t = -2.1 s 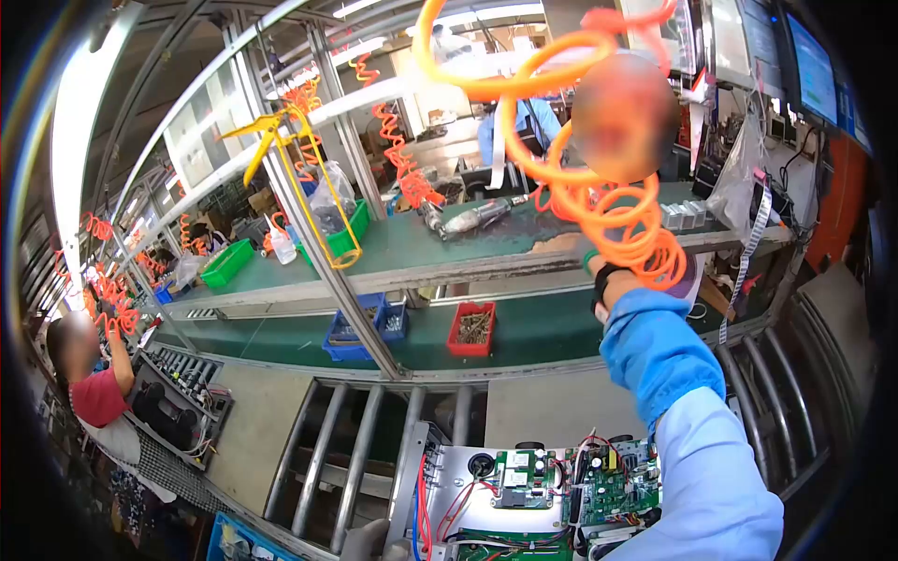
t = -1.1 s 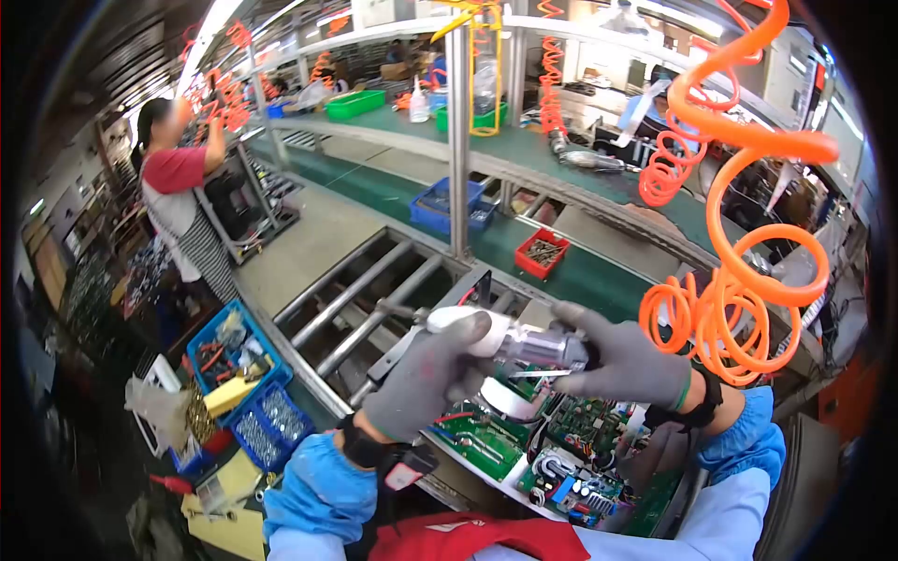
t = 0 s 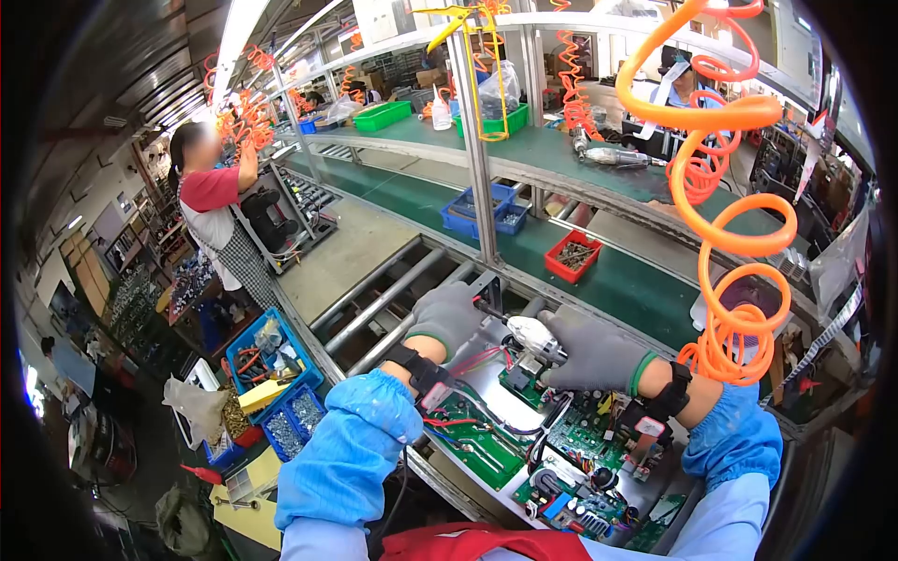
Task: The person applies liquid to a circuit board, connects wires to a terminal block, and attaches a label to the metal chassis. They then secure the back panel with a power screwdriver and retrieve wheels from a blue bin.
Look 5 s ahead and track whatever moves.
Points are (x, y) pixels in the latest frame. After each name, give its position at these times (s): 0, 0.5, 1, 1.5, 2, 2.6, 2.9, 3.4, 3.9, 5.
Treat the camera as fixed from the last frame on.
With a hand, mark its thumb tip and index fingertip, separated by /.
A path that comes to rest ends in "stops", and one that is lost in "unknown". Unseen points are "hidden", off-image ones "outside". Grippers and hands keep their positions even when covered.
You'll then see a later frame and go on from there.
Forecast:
silver pneumatic screwdriver: (540, 341) (539, 340) (532, 337) (530, 345) (528, 348) (520, 348) (598, 278) hidden hidden hidden
red squeeze bottle with long nozzle: hidden hidden hidden hidden hidden hidden hidden (327, 387) (340, 430) (483, 392)
left hand: (481, 318)/(460, 307) (483, 317)/(461, 306) (483, 318)/(459, 306) (476, 324)/(454, 303) (456, 326)/(453, 307) (460, 328)/(454, 310) (432, 363)/(424, 329) (406, 375)/(400, 347) (351, 440)/(340, 430) (492, 383)/(513, 389)
right hand: (548, 375)/(544, 312) (546, 377)/(545, 313) (544, 375)/(539, 309) (545, 380)/(537, 316) (547, 386)/(538, 322) (540, 388)/(533, 326) (600, 320)/(610, 273) (727, 229)/(726, 222) (662, 237)/(654, 224) (506, 370)/(512, 397)

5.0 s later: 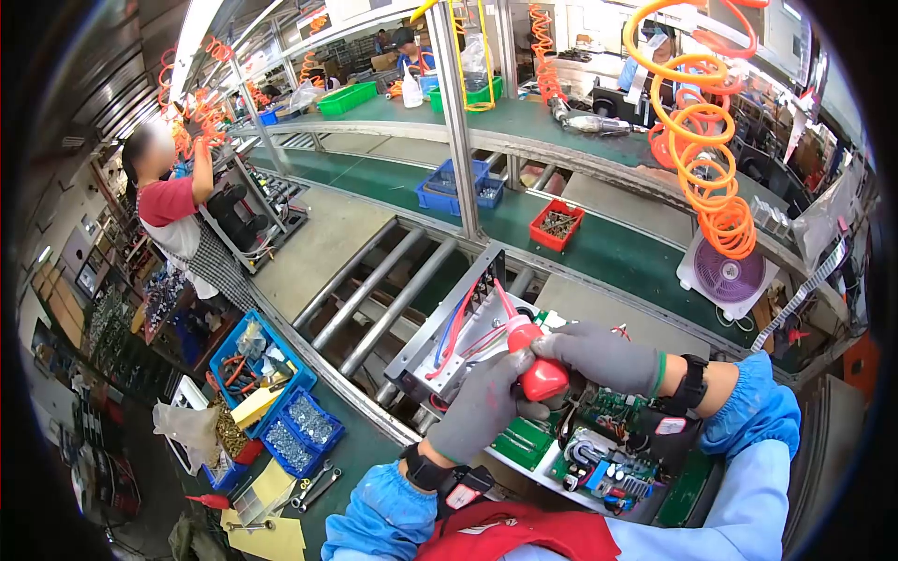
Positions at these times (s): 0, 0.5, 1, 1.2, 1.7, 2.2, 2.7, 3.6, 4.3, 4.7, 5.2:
red squeeze bottle with long nozzle: (537, 369) (535, 342) (535, 343) (536, 351) (532, 354) (528, 365) (519, 420) hidden (351, 441) stops
gray metal chassis with circuit boards: (554, 412) (554, 412) (554, 412) (554, 412) (554, 412) (554, 412) (554, 412) (547, 395) stops
left hand: (534, 359)/(550, 362) (523, 328)/(546, 333) (519, 333)/(545, 335) (520, 339)/(547, 341) (519, 342)/(543, 342) (514, 355)/(541, 360) (523, 429)/(528, 407) (377, 401)/(365, 383) (497, 321)/(466, 303) (499, 333)/(477, 300) (496, 331)/(472, 302)
right hand: (542, 343)/(545, 370) (534, 323)/(538, 347) (532, 324)/(542, 344) (532, 327)/(543, 348) (528, 332)/(535, 350) (529, 352)/(528, 359) (547, 407)/(565, 410) (506, 256)/(518, 260) (480, 282)/(493, 269) (472, 289)/(500, 270) (480, 286)/(495, 269)

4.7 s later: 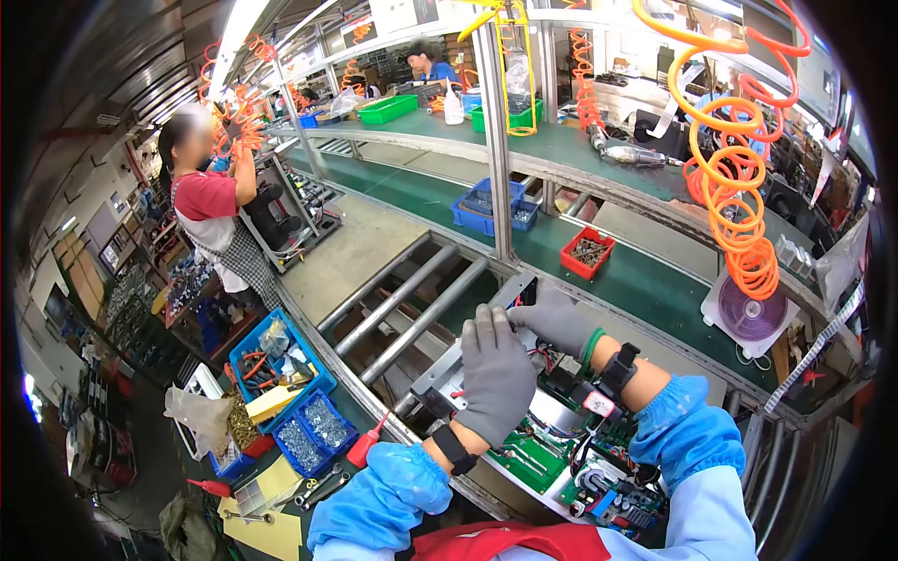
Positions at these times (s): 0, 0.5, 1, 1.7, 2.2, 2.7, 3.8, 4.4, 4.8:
gray metal chassis with circuit boards: (558, 418) (554, 428) (552, 428) (547, 421) (560, 421) (567, 423) (569, 435) (637, 401) (642, 409)
left hand: (526, 359)/(507, 325) (523, 356)/(503, 327) (518, 355)/(499, 322) (527, 342)/(505, 314) (535, 349)/(514, 315) (534, 347)/(513, 319) (530, 297)/(545, 288) (525, 403)/(518, 388) (531, 460)/(524, 441)
right hand: (503, 313)/(532, 296) (511, 311)/(526, 295) (518, 306)/(521, 291) (515, 305)/(528, 291) (519, 303)/(533, 288) (520, 300)/(530, 298) (682, 560)/(710, 545) (761, 326)/(761, 319) (735, 309)/(738, 286)

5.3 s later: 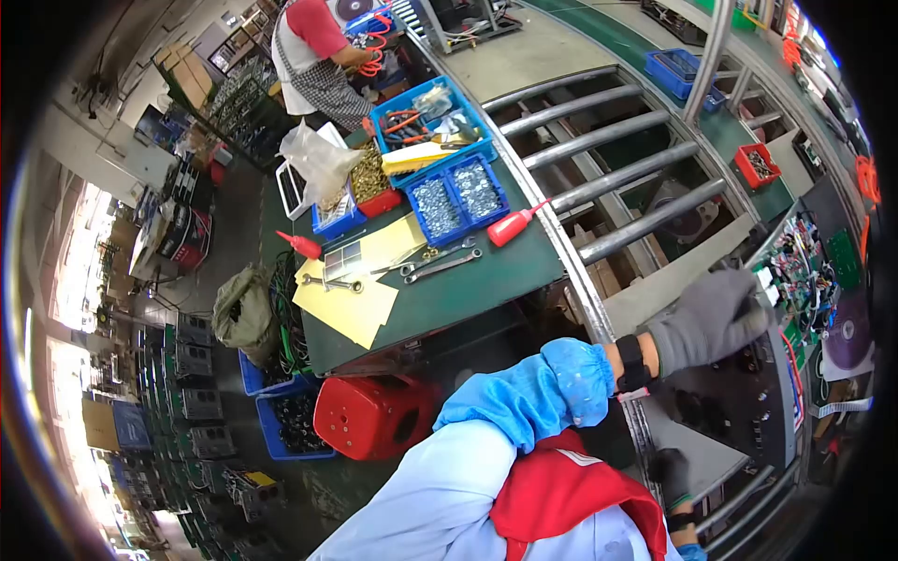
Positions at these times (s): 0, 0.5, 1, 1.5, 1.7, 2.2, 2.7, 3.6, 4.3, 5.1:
metal tweezers: hidden hidden (368, 275) (353, 256) (336, 263) (361, 244) (360, 249) (415, 258) (653, 471) (726, 475)
silver rectangular label: hidden hidden hidden hidden hidden hidden (365, 257) (399, 238) (630, 442) (721, 446)
left hand: (756, 318)/(746, 286) (381, 350)/(385, 349) (340, 326)/(346, 326) (346, 283)/(355, 277) (350, 279)/(356, 276) (363, 272)/(361, 259) (363, 276)/(363, 260) (379, 246)/(388, 245) (614, 428)/(614, 421) (710, 439)/(708, 430)
right hand: (661, 455)/(665, 446) (395, 296)/(399, 282) (376, 276)/(372, 267) (346, 266)/(354, 258) (343, 267)/(338, 253) (360, 245)/(369, 247) (361, 246)/(369, 249) (418, 273)/(427, 266) (621, 475)/(637, 471) (718, 465)/(714, 464)

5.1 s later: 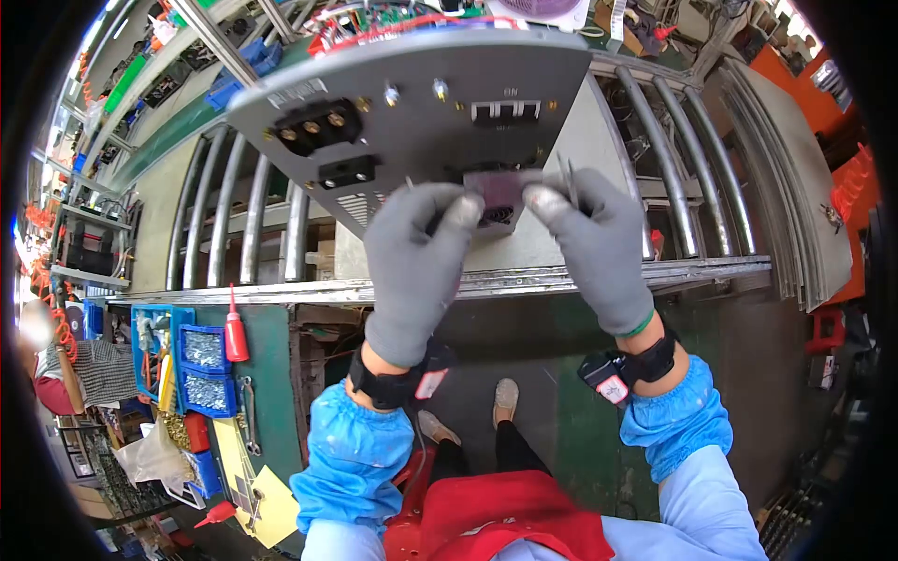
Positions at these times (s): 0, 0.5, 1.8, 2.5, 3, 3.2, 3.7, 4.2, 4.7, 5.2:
metal tweezers: (568, 182) (562, 155) (559, 161) (576, 219) (708, 188) (724, 182) (727, 131) (724, 90) (734, 90) (738, 120)
silver rectangular label: (501, 188) (497, 150) (496, 147) hidden hidden hidden hidden hidden hidden hidden
long white strip of barcode labels: outside outside outside outside outside outside outside (688, 2) outside outside
left hand: (471, 208)/(461, 207) (467, 166)/(456, 168) (449, 177)/(433, 170) (553, 215)/(561, 198) (657, 39)/(621, 16) (615, 43)/(585, 17) (637, 41)/(638, 44) (704, 68)/(695, 76) (723, 114)/(718, 119) (723, 107)/(718, 110)
right hand: (535, 199)/(538, 203) (522, 162)/(531, 162) (527, 158)/(532, 155) (589, 234)/(574, 227) (717, 209)/(700, 208) (732, 190)/(717, 189) (733, 145)/(725, 146) (726, 103)/(709, 93) (746, 111)/(732, 102) (755, 133)/(734, 126)

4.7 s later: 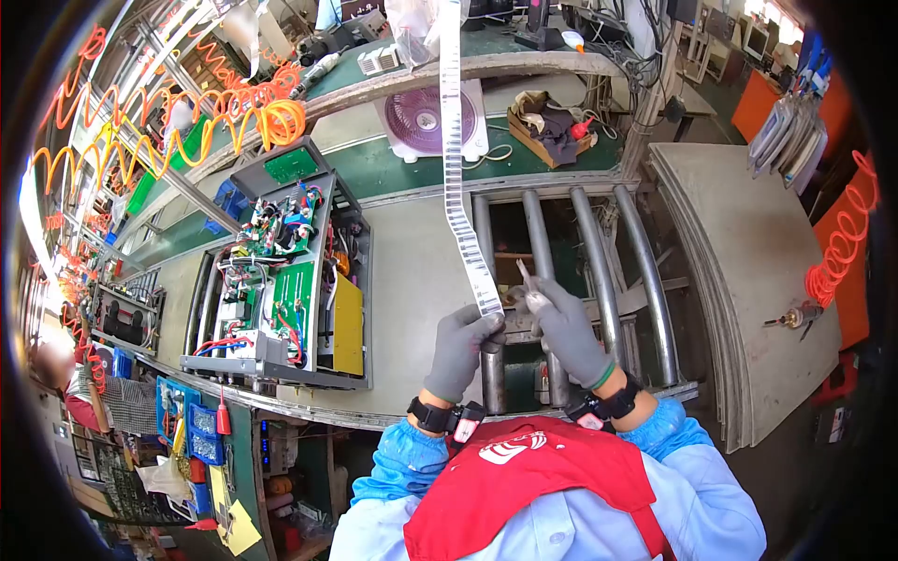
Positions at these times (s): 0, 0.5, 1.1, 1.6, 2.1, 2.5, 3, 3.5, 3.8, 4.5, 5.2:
metal tweezers: (526, 276) (518, 320) (515, 318) (515, 315) (520, 308) (646, 184) hidden hidden hidden (287, 403) (279, 379)
long white strip of barcode labels: (453, 168) (455, 160) (452, 157) (451, 156) (461, 152) (456, 108) stops
small white barcode label: (491, 310) (488, 300) (486, 301) (486, 298) (490, 294) hidden hidden hidden hidden (273, 388) (266, 362)
left hand: (496, 317)/(502, 317) (495, 310)/(503, 307) (492, 307)/(499, 308) (491, 304)/(499, 306) (490, 301)/(499, 302) (486, 333)/(481, 323) (464, 370)/(460, 364) (433, 414)/(435, 406) (331, 415)/(327, 403) (197, 376)/(194, 359) (225, 384)/(212, 362)
right hand: (531, 306)/(521, 294) (537, 335)/(520, 323) (530, 328)/(518, 324) (529, 325)/(519, 319) (538, 320)/(525, 314) (656, 201)/(650, 197) (664, 175)/(659, 171) (659, 181)/(657, 181) (664, 184)/(659, 183) (296, 419)/(288, 400) (289, 396)/(279, 376)

